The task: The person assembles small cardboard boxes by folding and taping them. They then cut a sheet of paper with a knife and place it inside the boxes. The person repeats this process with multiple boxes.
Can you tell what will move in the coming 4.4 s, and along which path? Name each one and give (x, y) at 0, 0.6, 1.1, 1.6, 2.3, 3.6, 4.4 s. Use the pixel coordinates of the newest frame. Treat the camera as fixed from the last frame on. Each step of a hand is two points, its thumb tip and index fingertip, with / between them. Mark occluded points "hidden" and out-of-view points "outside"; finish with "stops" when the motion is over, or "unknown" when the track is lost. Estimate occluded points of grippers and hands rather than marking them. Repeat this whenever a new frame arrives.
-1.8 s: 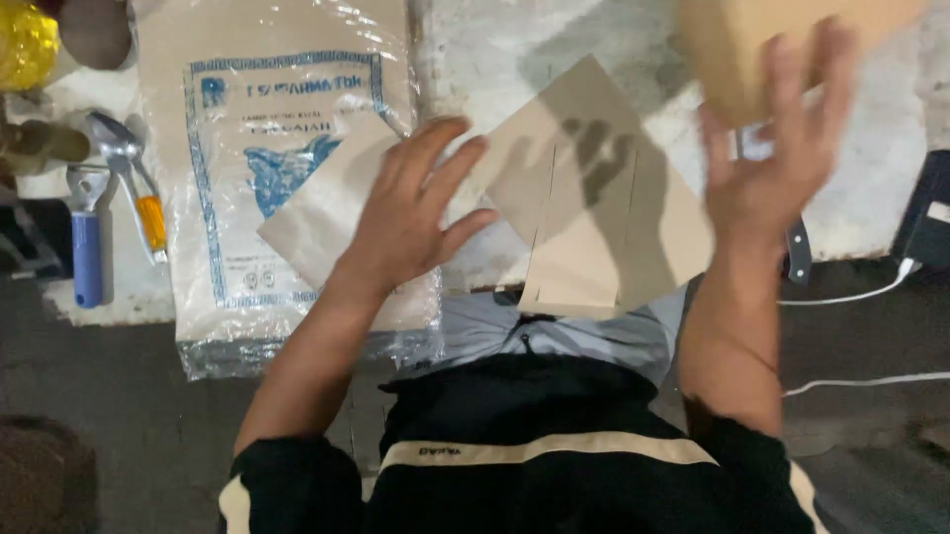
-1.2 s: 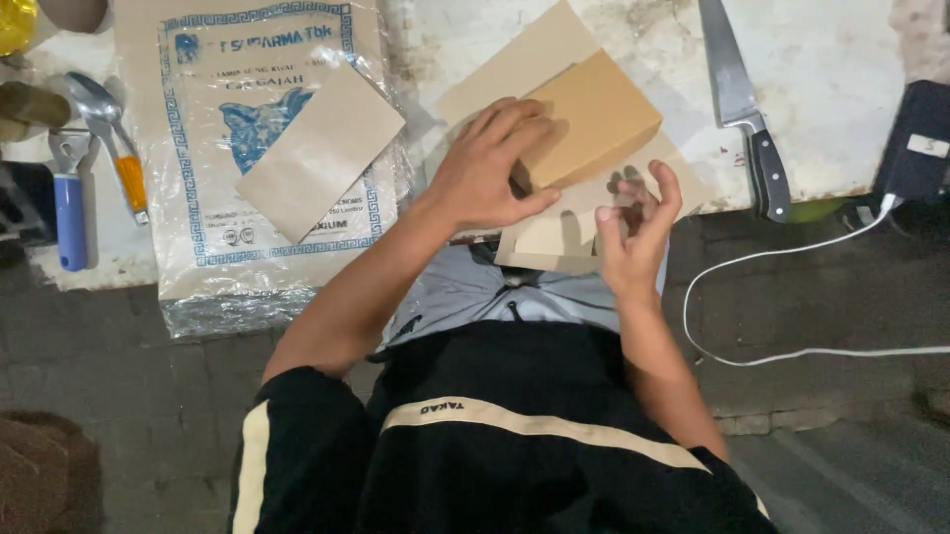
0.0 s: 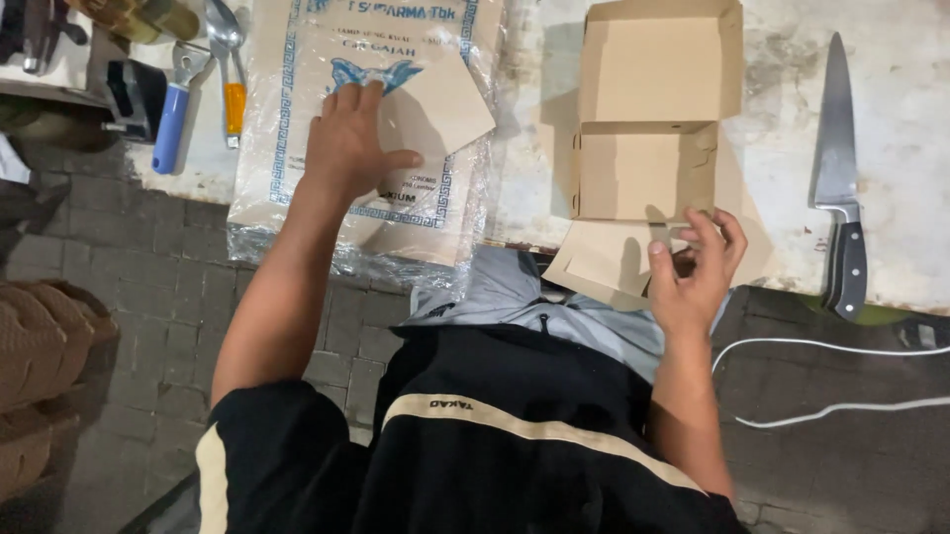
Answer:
brown cardboard box: (647, 156) (647, 156) (647, 156) (647, 156) (653, 153) (661, 162) outside
small beige paper sheet: (416, 131) (670, 166) (652, 166) (655, 171) (634, 169) hidden hidden
left hand: (421, 158)/(378, 81) (640, 176)/(650, 146) (596, 147)/(610, 112) (585, 235)/(570, 193) (589, 242)/(572, 195) (592, 227)/(606, 170) (533, 145)/(519, 78)
right hand: (660, 242)/(686, 217) (753, 211)/(779, 163) (713, 182)/(737, 178) (713, 183)/(702, 180) (680, 193)/(678, 174) (690, 236)/(741, 205) outside

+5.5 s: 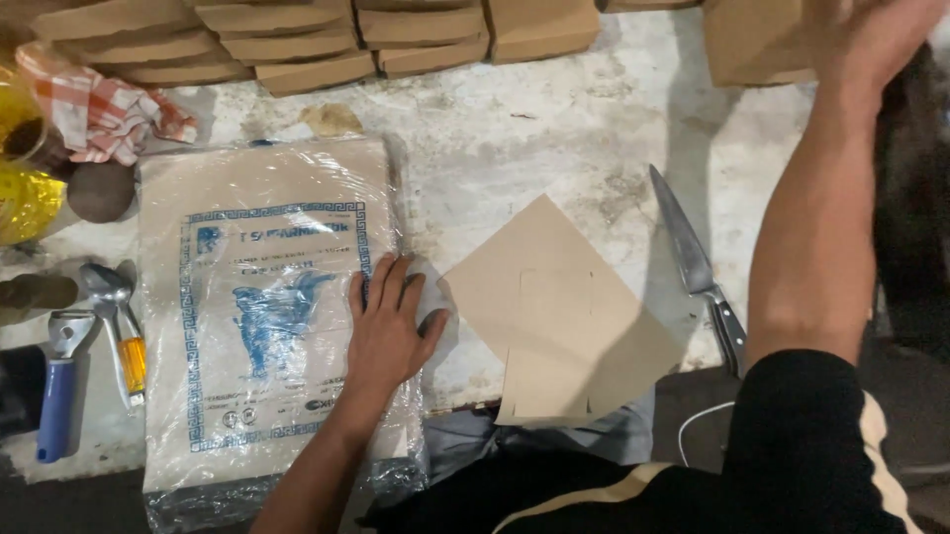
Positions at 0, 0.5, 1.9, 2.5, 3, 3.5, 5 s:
brown cardboard box: hidden (602, 296) (511, 329) (466, 275) (476, 299) (483, 350) (491, 309)
small beige paper sheet: (552, 344) (552, 344) (552, 344) (540, 335) (551, 329) (711, 325) (492, 317)
left hand: (446, 311)/(422, 278) (514, 383)/(516, 337) (448, 198)/(465, 198) (394, 206)/(354, 176) (480, 348)/(482, 348) (537, 415)/(522, 331) (458, 408)/(418, 364)

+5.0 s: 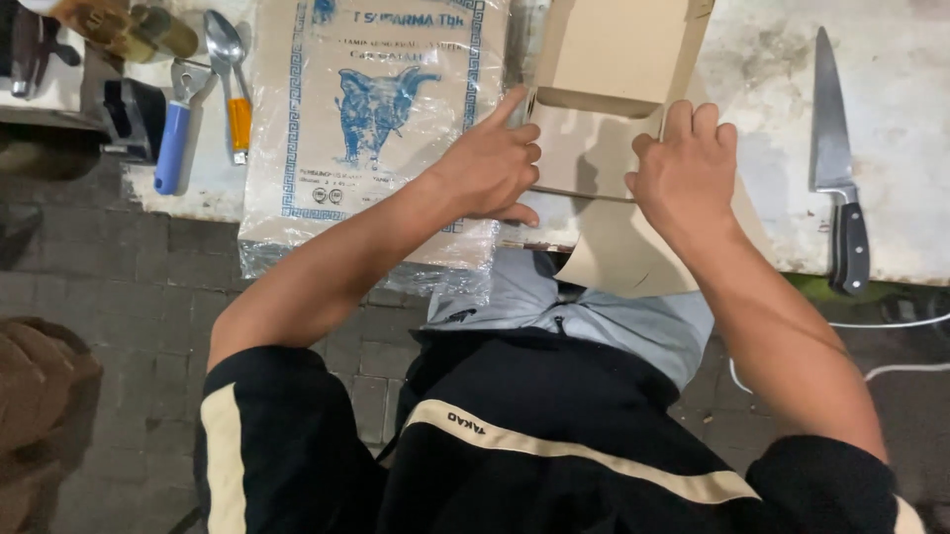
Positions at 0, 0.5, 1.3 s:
left hand: (538, 227)/(506, 179) (551, 65)/(528, 47) (551, 187)/(553, 161)
right hand: (640, 172)/(655, 166) (633, 196)/(690, 134) (643, 191)/(711, 140)

